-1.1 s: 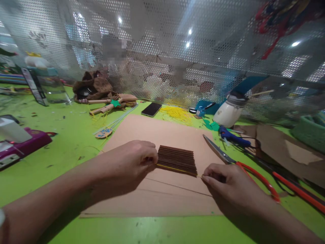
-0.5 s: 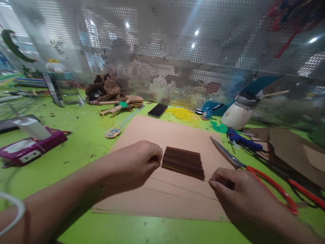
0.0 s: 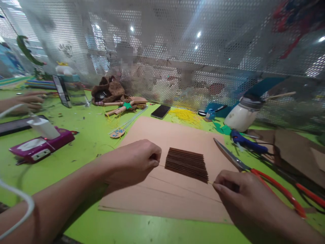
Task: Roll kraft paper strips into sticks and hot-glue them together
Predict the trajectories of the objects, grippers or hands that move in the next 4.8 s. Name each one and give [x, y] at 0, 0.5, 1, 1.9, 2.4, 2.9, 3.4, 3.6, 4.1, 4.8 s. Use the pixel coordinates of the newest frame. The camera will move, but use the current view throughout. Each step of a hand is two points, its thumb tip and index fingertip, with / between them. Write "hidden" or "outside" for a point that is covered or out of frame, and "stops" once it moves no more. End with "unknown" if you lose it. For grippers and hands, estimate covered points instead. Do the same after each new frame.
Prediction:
pleated brown kraft paper strip: [186, 165] [186, 165] [190, 165] [194, 165] [196, 144] [202, 148] [197, 156] [194, 162] [200, 181] [196, 162]
thin yellow string: [187, 175] [185, 174] [206, 180] hidden hidden hidden hidden hidden [198, 227] [195, 216]
left hand: [155, 161]/[154, 167] [152, 146]/[156, 145] [181, 178]/[184, 158] [179, 165]/[180, 166] [186, 143]/[181, 123] [200, 153]/[203, 160] [199, 156]/[194, 162] [198, 156]/[192, 160] [205, 173]/[207, 177] [204, 159]/[202, 161]
right hand: [217, 185]/[220, 196] [218, 183]/[220, 193] [218, 182]/[218, 189] [226, 171]/[213, 155] [203, 158]/[205, 173] [202, 159]/[197, 172] [193, 168]/[189, 181] [201, 165]/[199, 182] [222, 156]/[213, 144] [203, 163]/[194, 169]

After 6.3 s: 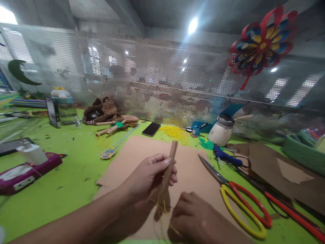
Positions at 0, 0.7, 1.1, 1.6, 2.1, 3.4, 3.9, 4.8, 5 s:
pleated brown kraft paper strip: [168, 170] [182, 188] [184, 184] [184, 182] [183, 184] [181, 182] [179, 182] [170, 163] [170, 161]
thin yellow string: [163, 207] [161, 222] [156, 225] [171, 203] [182, 185] [181, 182] [180, 180] [157, 198] [157, 199]
blue hot glue gun: [227, 158] [227, 158] [227, 158] [227, 158] [227, 158] [227, 158] [227, 158] [219, 151] [218, 150]
left hand: [173, 161]/[175, 167] [189, 182]/[188, 193] [189, 184]/[185, 192] [190, 188]/[186, 195] [190, 183]/[188, 195] [186, 183]/[183, 193] [185, 181]/[180, 194] [175, 165]/[173, 171] [175, 165]/[173, 170]
right hand: [170, 230]/[171, 236] [200, 172]/[193, 167] [195, 178]/[193, 170] [189, 177]/[191, 171] [191, 175]/[191, 169] [191, 166]/[189, 167] [189, 164]/[187, 165] unknown

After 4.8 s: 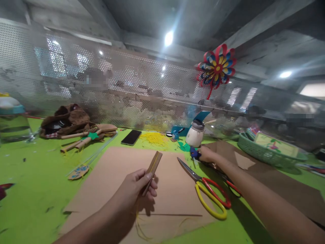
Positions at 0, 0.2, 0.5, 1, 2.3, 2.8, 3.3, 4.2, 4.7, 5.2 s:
pleated brown kraft paper strip: [151, 172] [151, 171] [151, 170] [151, 172] [146, 164] [171, 134] [165, 139] [154, 178] [156, 182] [156, 182]
thin yellow string: [140, 211] [139, 212] [138, 211] [138, 212] [139, 204] [158, 163] [154, 168] [154, 176] [156, 179] [156, 179]
blue hot glue gun: [195, 153] [194, 152] [197, 134] [206, 147] [199, 160] hidden hidden [193, 174] stops
green paper scrap: [186, 147] [186, 147] [184, 122] [186, 137] [159, 166] [178, 140] hidden hidden hidden hidden
left hand: [156, 173]/[155, 180] [156, 174]/[154, 179] [156, 173]/[154, 177] [155, 173]/[154, 182] [150, 166]/[152, 173] [174, 137]/[173, 138] [166, 143]/[167, 146] [158, 178]/[160, 188] [158, 181]/[162, 193] [158, 179]/[163, 191]

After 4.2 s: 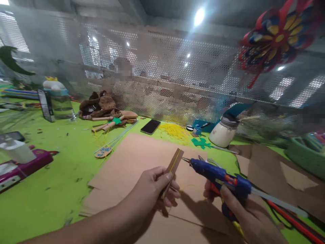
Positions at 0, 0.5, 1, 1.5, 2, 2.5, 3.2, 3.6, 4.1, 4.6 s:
pleated brown kraft paper strip: [172, 173] [173, 178] [173, 178] [173, 180] stops
thin yellow string: [172, 171] [174, 175] [174, 175] [174, 176] stops
left hand: [176, 174]/[177, 185] [176, 178]/[180, 193] [176, 176]/[180, 190] [178, 176]/[180, 193] [177, 177]/[180, 192] [178, 178]/[179, 195] stops
right hand: [218, 189]/[209, 193] [220, 183]/[211, 190] [217, 189]/[212, 198] [220, 187]/[215, 195] [218, 189]/[215, 198] [219, 184]/[216, 194] unknown

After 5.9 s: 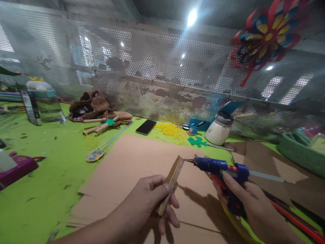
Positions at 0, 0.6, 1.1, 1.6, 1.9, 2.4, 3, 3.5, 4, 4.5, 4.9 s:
blue hot glue gun: [223, 172] [224, 172] [224, 173] [222, 173] [225, 171] [218, 174] [221, 171] [217, 175] [219, 173] [212, 180] [218, 173]
right hand: [221, 174]/[220, 195] [222, 175]/[217, 190] [221, 175]/[218, 193] [220, 176]/[220, 200] [222, 174]/[219, 192] [217, 177]/[212, 191] [221, 172]/[213, 184] [216, 176]/[210, 188] [219, 173]/[210, 185] [212, 182]/[208, 201] [217, 175]/[211, 190]

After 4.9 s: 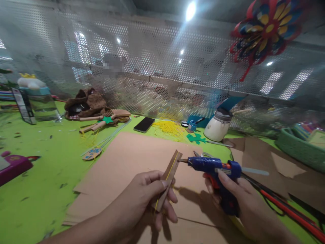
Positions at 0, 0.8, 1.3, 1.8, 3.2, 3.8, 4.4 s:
blue hot glue gun: [216, 169] [218, 169] [211, 173] [213, 172] [218, 174] [216, 181] [229, 166]
right hand: [215, 171]/[209, 187] [216, 171]/[207, 181] [210, 174]/[203, 187] [211, 175]/[208, 193] [215, 181]/[219, 204] [216, 186]/[214, 197] [225, 170]/[222, 186]

